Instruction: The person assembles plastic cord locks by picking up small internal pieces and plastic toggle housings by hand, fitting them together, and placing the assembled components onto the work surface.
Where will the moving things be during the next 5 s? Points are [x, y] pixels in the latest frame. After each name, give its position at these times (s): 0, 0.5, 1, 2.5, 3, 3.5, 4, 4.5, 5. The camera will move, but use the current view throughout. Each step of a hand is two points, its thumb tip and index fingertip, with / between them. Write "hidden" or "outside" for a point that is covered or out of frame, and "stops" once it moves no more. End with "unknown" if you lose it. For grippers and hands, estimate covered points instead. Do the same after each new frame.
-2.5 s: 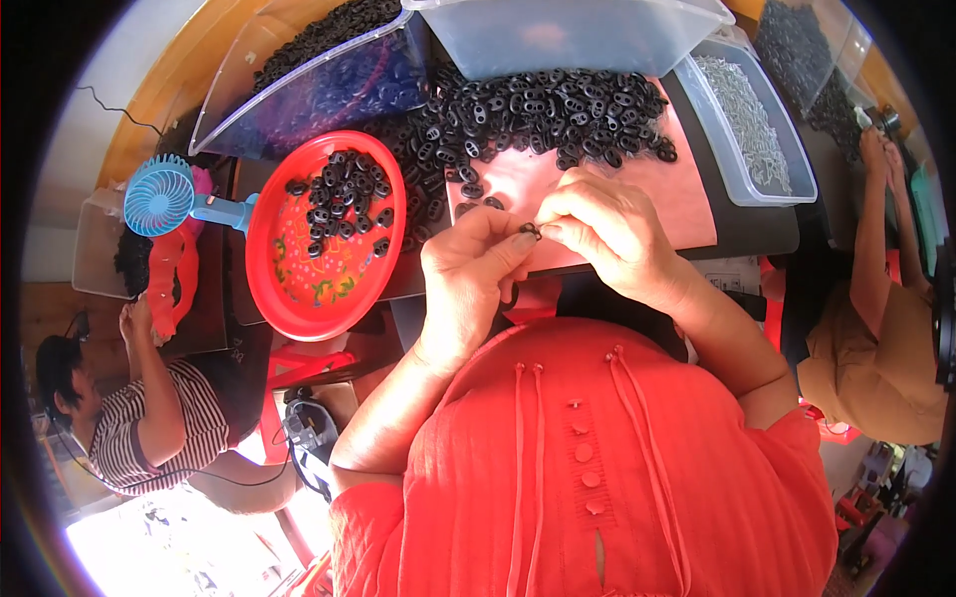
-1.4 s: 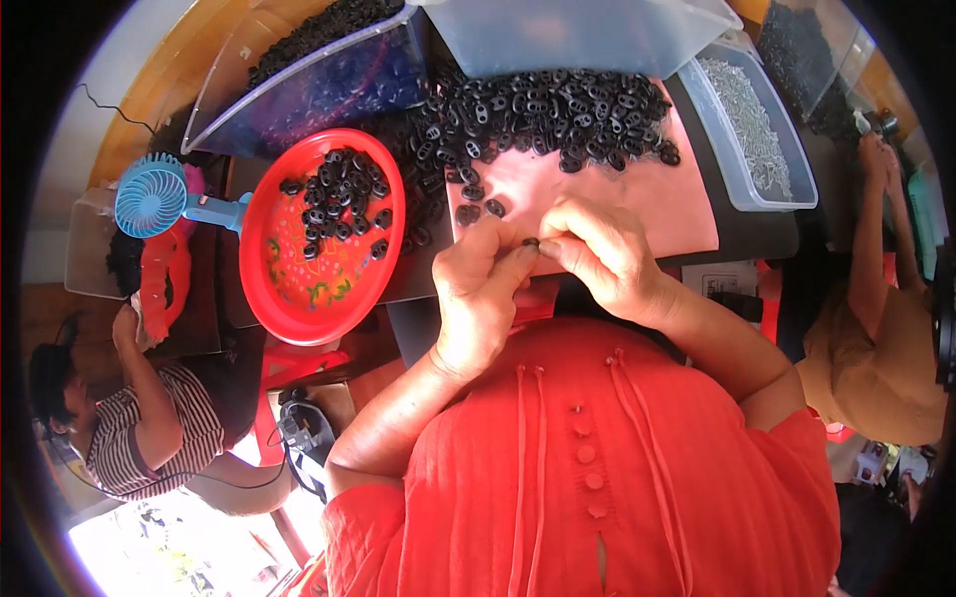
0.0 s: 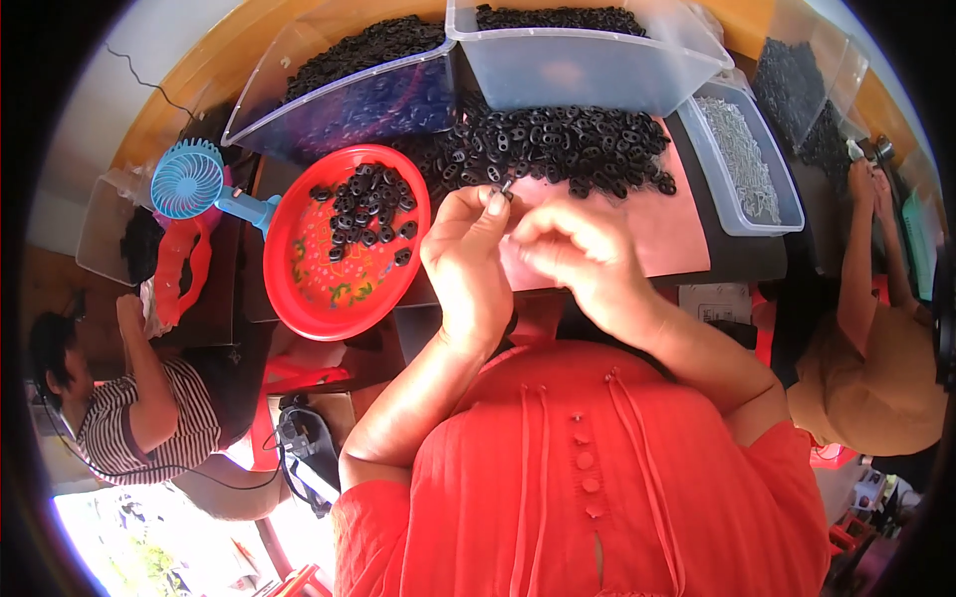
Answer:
small black cord lock plunger: [503, 194] [527, 219] [529, 226] hidden hidden hidden hidden hidden hidden
black oval toggle housing: hidden [547, 211] [543, 216] [548, 266] [516, 272] hidden hidden hidden hidden
left hand: [489, 195]/[495, 195] [522, 224]/[527, 224] [522, 230]/[527, 232] [563, 286]/[552, 254] [542, 285]/[524, 260] [502, 227]/[503, 218] [573, 207]/[567, 215] [558, 214]/[562, 229] [534, 176]/[536, 163]
right hand: [526, 247]/[523, 244] [553, 206]/[539, 199] [550, 211]/[542, 204] [554, 253]/[558, 269] [524, 256]/[527, 279] [611, 185]/[609, 189] [600, 208]/[598, 198] [581, 231]/[592, 222] [595, 217]/[603, 213]

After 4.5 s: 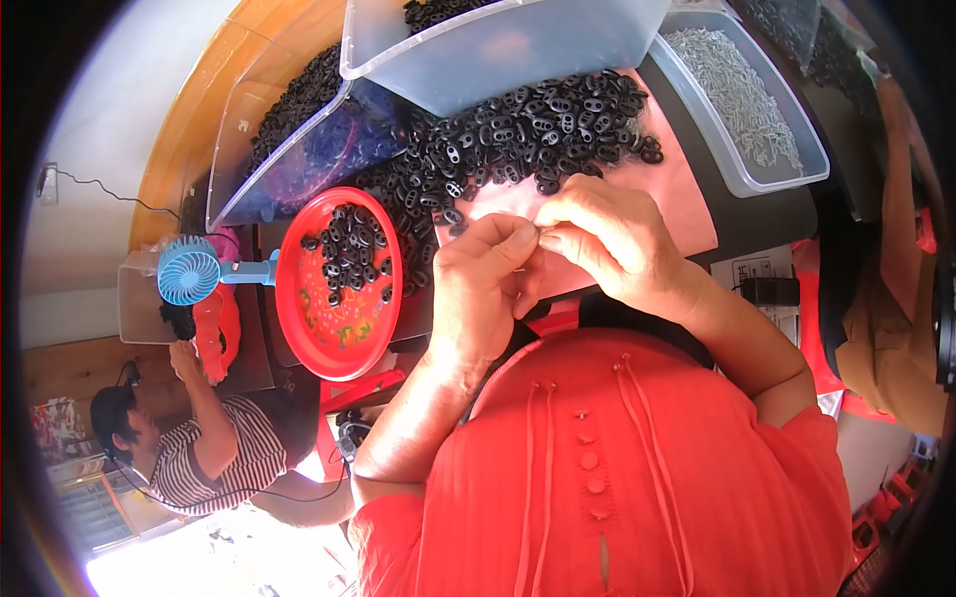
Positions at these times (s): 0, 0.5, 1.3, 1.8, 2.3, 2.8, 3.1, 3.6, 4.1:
small black cord lock plunger: hidden hidden [495, 192] [498, 210] [502, 230] [515, 237] [516, 241] [519, 249] [506, 249]
tiny metal spring: hidden hidden hidden hidden [523, 220] [521, 240] stops
left hand: [522, 222]/[534, 234] [501, 176]/[498, 162] [491, 198]/[483, 187] [505, 201]/[499, 197] [494, 232]/[501, 228] [510, 238]/[513, 234] [510, 239]/[513, 239] [513, 250]/[518, 252] [499, 251]/[504, 252]
right hand: [549, 236]/[557, 226] [566, 214]/[573, 209] [578, 211]/[583, 208] [573, 209]/[577, 204] [536, 221]/[541, 218] [528, 235]/[530, 231] [531, 242]/[535, 237] [527, 249]/[532, 245] [480, 188]/[483, 178]

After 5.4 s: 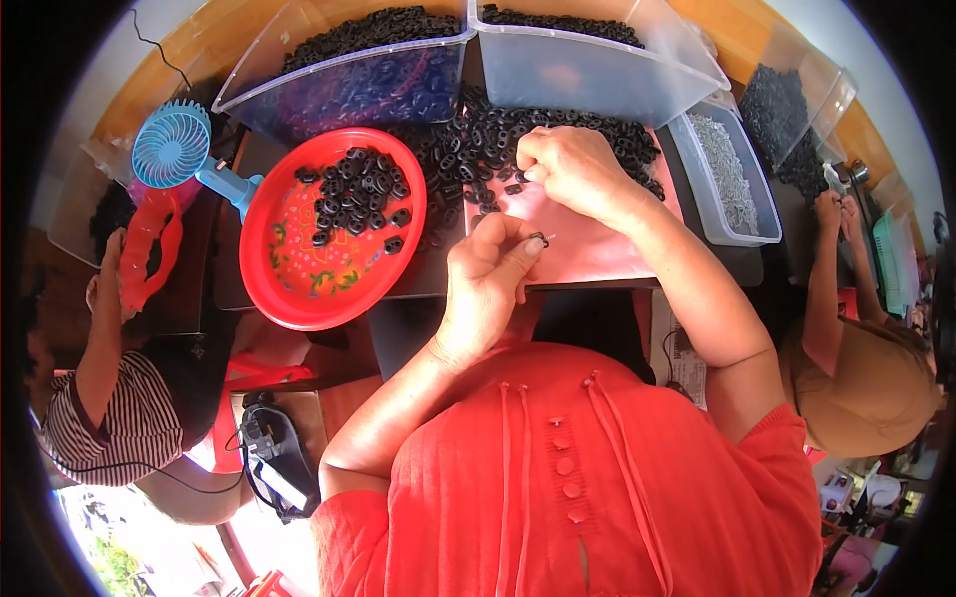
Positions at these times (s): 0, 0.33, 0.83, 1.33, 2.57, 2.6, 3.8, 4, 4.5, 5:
small black cord lock plunger: [538, 239] [539, 241] [533, 240] [527, 241] [525, 215] [524, 215] [524, 220] [529, 219] hidden hidden
black oval toggle housing: hidden hidden hidden [520, 205] hidden hidden hidden [539, 210] [542, 231] [551, 245]
left hand: [537, 242]/[536, 242] [538, 245]/[537, 244] [531, 242]/[531, 243] [525, 243]/[525, 241] [515, 219]/[519, 219] [516, 218]/[520, 219] [513, 219]/[516, 219] [524, 226]/[521, 213] [549, 251]/[538, 213] [573, 263]/[557, 225]
right hand: [535, 168]/[535, 163] [536, 174]/[530, 174] [553, 206]/[537, 207] [533, 217]/[535, 215] [546, 196]/[546, 203] [546, 196]/[546, 203] [535, 207]/[536, 205] [547, 207]/[544, 206] [553, 222]/[554, 236] [557, 229]/[556, 252]

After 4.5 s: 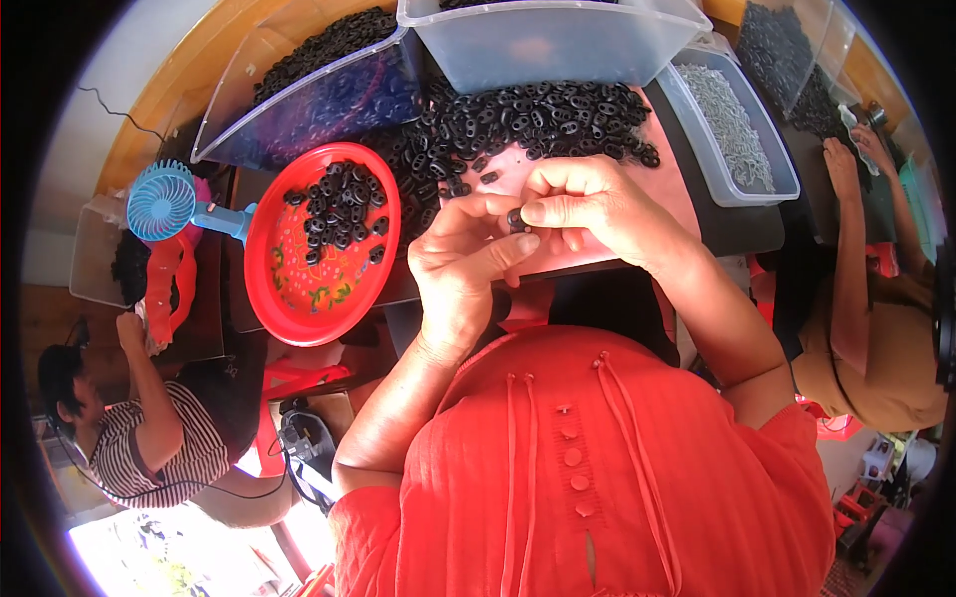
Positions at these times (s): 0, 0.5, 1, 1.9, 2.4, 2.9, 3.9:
black oval toggle housing: [517, 219] [524, 235] [488, 252] hidden hidden hidden hidden
left hand: [528, 240]/[510, 201] [547, 252]/[524, 213] [513, 258]/[493, 241] [521, 204]/[516, 195] [529, 198]/[527, 194] [532, 196]/[527, 193] [488, 176]/[478, 172]
right hand: [526, 209]/[533, 223] [530, 216]/[535, 240] [498, 240]/[501, 259] [597, 187]/[610, 182] [593, 188]/[609, 185] [603, 185]/[616, 179] [548, 203]/[558, 200]

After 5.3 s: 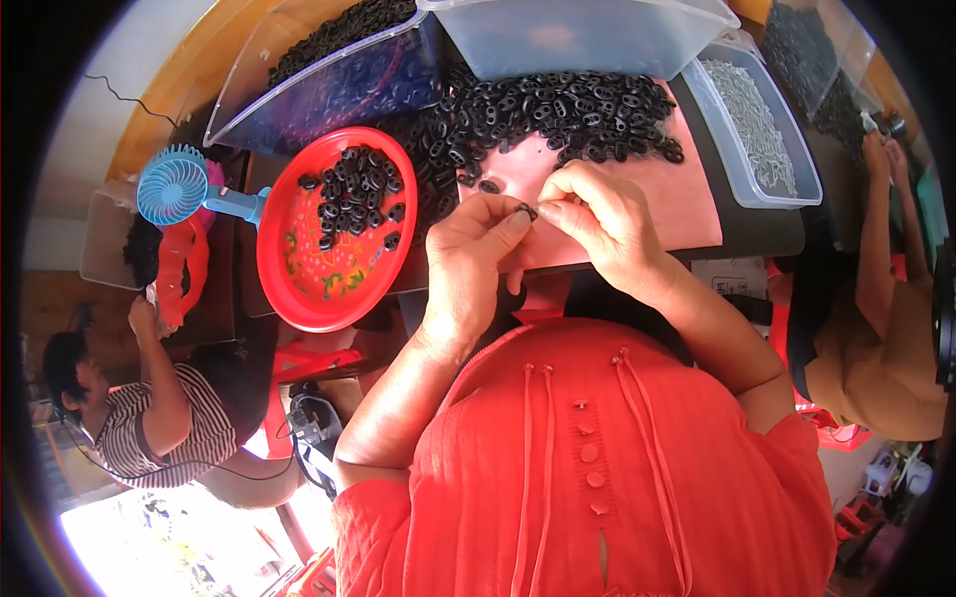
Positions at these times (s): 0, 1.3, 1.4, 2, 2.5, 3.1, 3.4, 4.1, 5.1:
small black cord lock plunger: [526, 212] [518, 217] [515, 223] [513, 244] [444, 164] [480, 138] [483, 156] [498, 177] [519, 201]
black oval toggle housing: [488, 187] [488, 187] [488, 187] [488, 187] [470, 224] hidden hidden hidden [521, 183]
tiny metal spring: [538, 206] [529, 215] [528, 219] [524, 239] hidden hidden hidden hidden hidden
left hand: [520, 210]/[526, 214] [518, 224]/[518, 224] [512, 234]/[512, 235] [509, 249]/[509, 249] [435, 176]/[446, 169] [467, 145]/[481, 144] [465, 165]/[490, 167] [491, 183]/[508, 185] [506, 206]/[515, 211]
right hand: [547, 206]/[558, 202] [539, 215]/[543, 210] [542, 209]/[547, 201] [499, 184]/[505, 168] [513, 217]/[508, 209] [515, 228]/[516, 213] [509, 238]/[491, 229] [509, 253]/[508, 243] [527, 178]/[521, 173]

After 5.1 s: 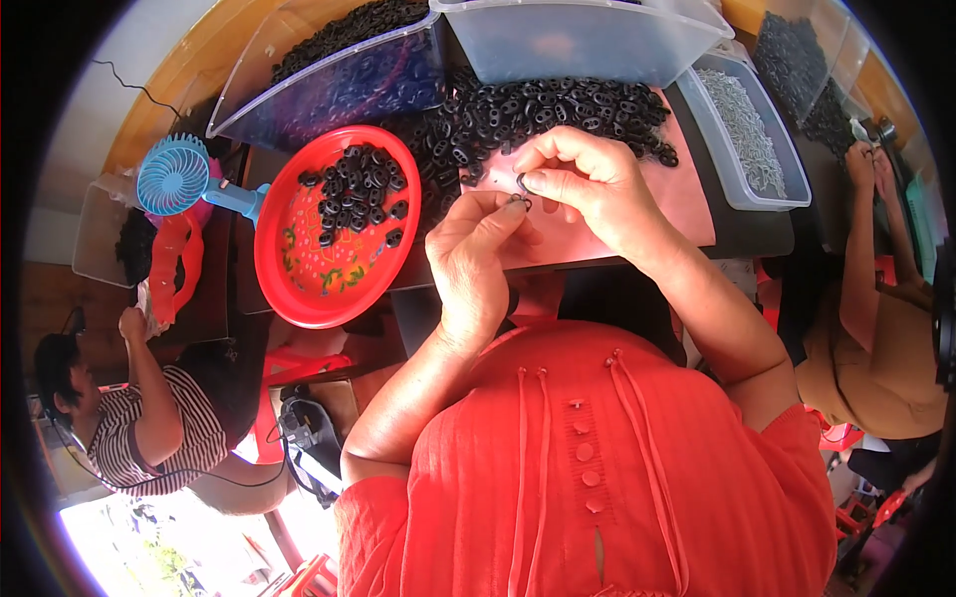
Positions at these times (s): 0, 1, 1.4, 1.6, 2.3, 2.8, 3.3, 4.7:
black oval toggle housing: [524, 184] [528, 192] [533, 213] [538, 220] [532, 235] [534, 241] [497, 230] hidden
left hand: [509, 206]/[517, 211] [521, 208]/[509, 190] [545, 229]/[528, 202] [553, 235]/[532, 206] [559, 265]/[532, 219] [557, 266]/[529, 226] [507, 244]/[485, 218] [597, 215]/[603, 207]
right hand: [530, 179]/[524, 174] [535, 181]/[536, 192] [539, 198]/[550, 215] [540, 201]/[547, 221] [538, 214]/[542, 239] [541, 220]/[545, 250] [520, 214]/[516, 233] [643, 169]/[646, 177]

